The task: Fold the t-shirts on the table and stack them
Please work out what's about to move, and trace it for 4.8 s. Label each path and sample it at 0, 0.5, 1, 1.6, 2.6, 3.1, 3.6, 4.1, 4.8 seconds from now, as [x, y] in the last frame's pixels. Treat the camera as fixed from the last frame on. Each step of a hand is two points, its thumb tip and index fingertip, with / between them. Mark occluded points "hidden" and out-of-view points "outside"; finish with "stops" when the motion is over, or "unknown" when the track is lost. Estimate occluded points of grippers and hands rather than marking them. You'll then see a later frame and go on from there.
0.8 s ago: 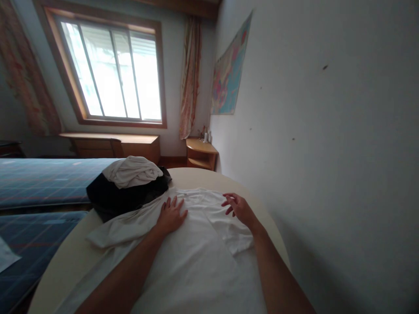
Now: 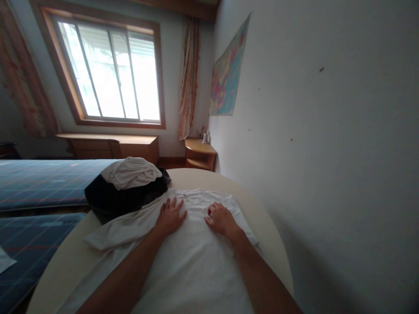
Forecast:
white t-shirt: [194, 249] [194, 250] [195, 252] [195, 252] [191, 241] [193, 244] [194, 247] [195, 249] [193, 250]
right hand: [207, 217]/[209, 214] [201, 217]/[201, 209] [253, 242]/[242, 236] [240, 240]/[239, 236] [200, 201]/[207, 193] [216, 206]/[221, 198] [237, 208]/[240, 208] [238, 211]/[240, 213] [233, 214]/[231, 202]

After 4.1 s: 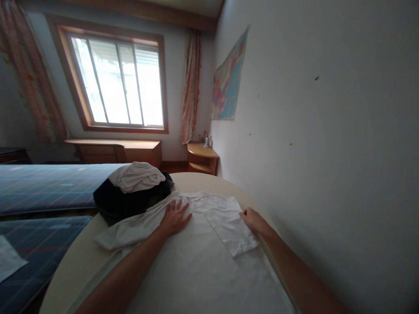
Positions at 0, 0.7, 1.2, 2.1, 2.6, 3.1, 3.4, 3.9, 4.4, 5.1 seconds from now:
white t-shirt: [198, 251] [196, 252] [186, 252] [186, 254] [185, 254] [183, 252] [189, 247] [207, 239] [204, 240] [203, 236]
left hand: [190, 214]/[188, 204] [188, 213]/[188, 203] [187, 214]/[188, 203] [203, 211]/[205, 205] [195, 204]/[198, 202] [198, 213]/[198, 204] [210, 210]/[208, 201] [222, 200]/[219, 192] [203, 209]/[195, 199] [202, 198]/[193, 190]
right hand: [241, 214]/[242, 216] [235, 217]/[233, 205] [200, 226]/[203, 213] [231, 253]/[230, 253] [198, 275]/[186, 261] [189, 253]/[196, 227] [203, 245]/[210, 223] [221, 222]/[225, 208] [220, 221]/[224, 207] unknown

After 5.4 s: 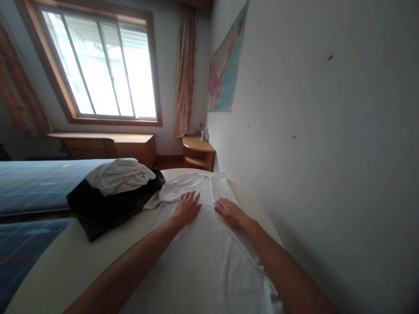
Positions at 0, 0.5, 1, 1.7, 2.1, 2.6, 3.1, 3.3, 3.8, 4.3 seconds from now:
white t-shirt: [198, 240] [205, 261] [203, 267] [203, 265] [201, 257] [199, 260] [200, 256] [203, 255] [202, 248] [204, 247]
left hand: [200, 205]/[200, 195] [216, 222]/[221, 218] [213, 221]/[218, 215] [219, 250]/[225, 239] [230, 286]/[237, 254] outside/[262, 306] [184, 243]/[182, 224] [173, 230]/[173, 216] [143, 216]/[144, 209] [139, 186]/[140, 186]
right hand: [215, 208]/[217, 201] [252, 240]/[253, 240] outside/[222, 271] [233, 233]/[229, 231] [226, 230]/[226, 216] [224, 225]/[228, 220] [216, 228]/[219, 213] [220, 229]/[222, 213] [212, 215]/[217, 204] [214, 217]/[219, 205]

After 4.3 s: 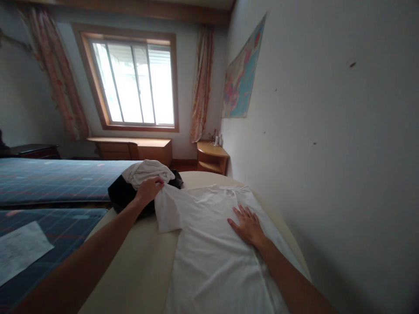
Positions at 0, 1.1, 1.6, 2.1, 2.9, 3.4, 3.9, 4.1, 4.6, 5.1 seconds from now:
white t-shirt: [219, 247] [222, 245] [222, 243] [224, 236] [221, 243] [223, 245] [224, 245] [224, 245] [220, 246] [220, 243]
left hand: [163, 184]/[164, 184] [177, 219]/[181, 213] [190, 239]/[194, 230] [192, 240]/[195, 241] [180, 237]/[187, 229] [182, 224]/[183, 225] [183, 228]/[181, 230] [182, 227]/[182, 226] [179, 219]/[176, 216] [184, 223]/[186, 225]
right hand: [229, 219]/[234, 208] [212, 213]/[214, 214] [221, 200]/[221, 200] [191, 189]/[194, 193] [217, 202]/[222, 204] [198, 226]/[203, 209] [205, 241]/[199, 232] [204, 237]/[204, 219] [196, 228]/[198, 213] [185, 204]/[193, 199]

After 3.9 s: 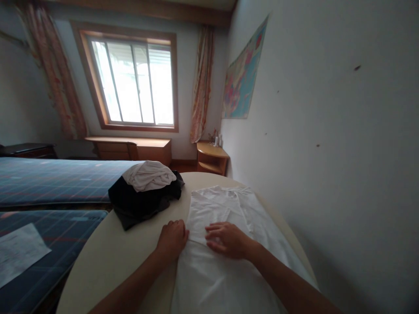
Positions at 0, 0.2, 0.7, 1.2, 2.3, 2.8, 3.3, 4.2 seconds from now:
white t-shirt: [228, 249] [228, 248] [223, 250] [224, 246] [229, 241] [235, 245] [234, 240] [229, 243]
left hand: [185, 231]/[183, 233] [184, 230]/[185, 229] [181, 221]/[179, 219] [187, 226]/[189, 228] [202, 222]/[199, 225] [228, 252]/[229, 229] [232, 251]/[232, 234] [221, 248]/[222, 223]
right hand: [209, 244]/[202, 235] [208, 241]/[207, 222] [199, 231]/[201, 215] [187, 206]/[195, 201] [211, 187]/[208, 189] [225, 205]/[222, 199] [220, 198]/[219, 190] [220, 216]/[222, 206]

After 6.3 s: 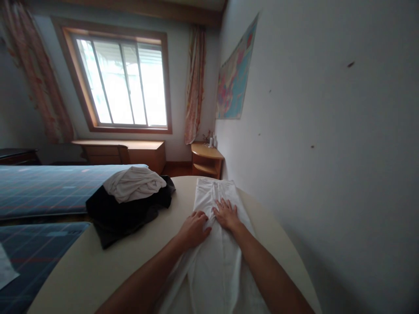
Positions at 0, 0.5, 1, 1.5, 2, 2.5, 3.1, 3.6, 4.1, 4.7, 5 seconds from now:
white t-shirt: [217, 244] [215, 258] [220, 266] [226, 270] [229, 279] [228, 280] [224, 280] [224, 277] [223, 280] [216, 280] [217, 281]
left hand: [210, 229]/[209, 221] [188, 279]/[187, 262] [187, 254]/[191, 250] [191, 247]/[195, 245] [189, 251]/[193, 251] [186, 260]/[191, 261] [186, 252]/[189, 251] [186, 249]/[184, 249] [183, 244]/[183, 246] [179, 249]/[191, 240] [185, 247]/[191, 239]
right hand: [214, 208]/[217, 201] [213, 229]/[204, 220] [224, 259]/[210, 252] outside outside outside outside outside outside outside outside

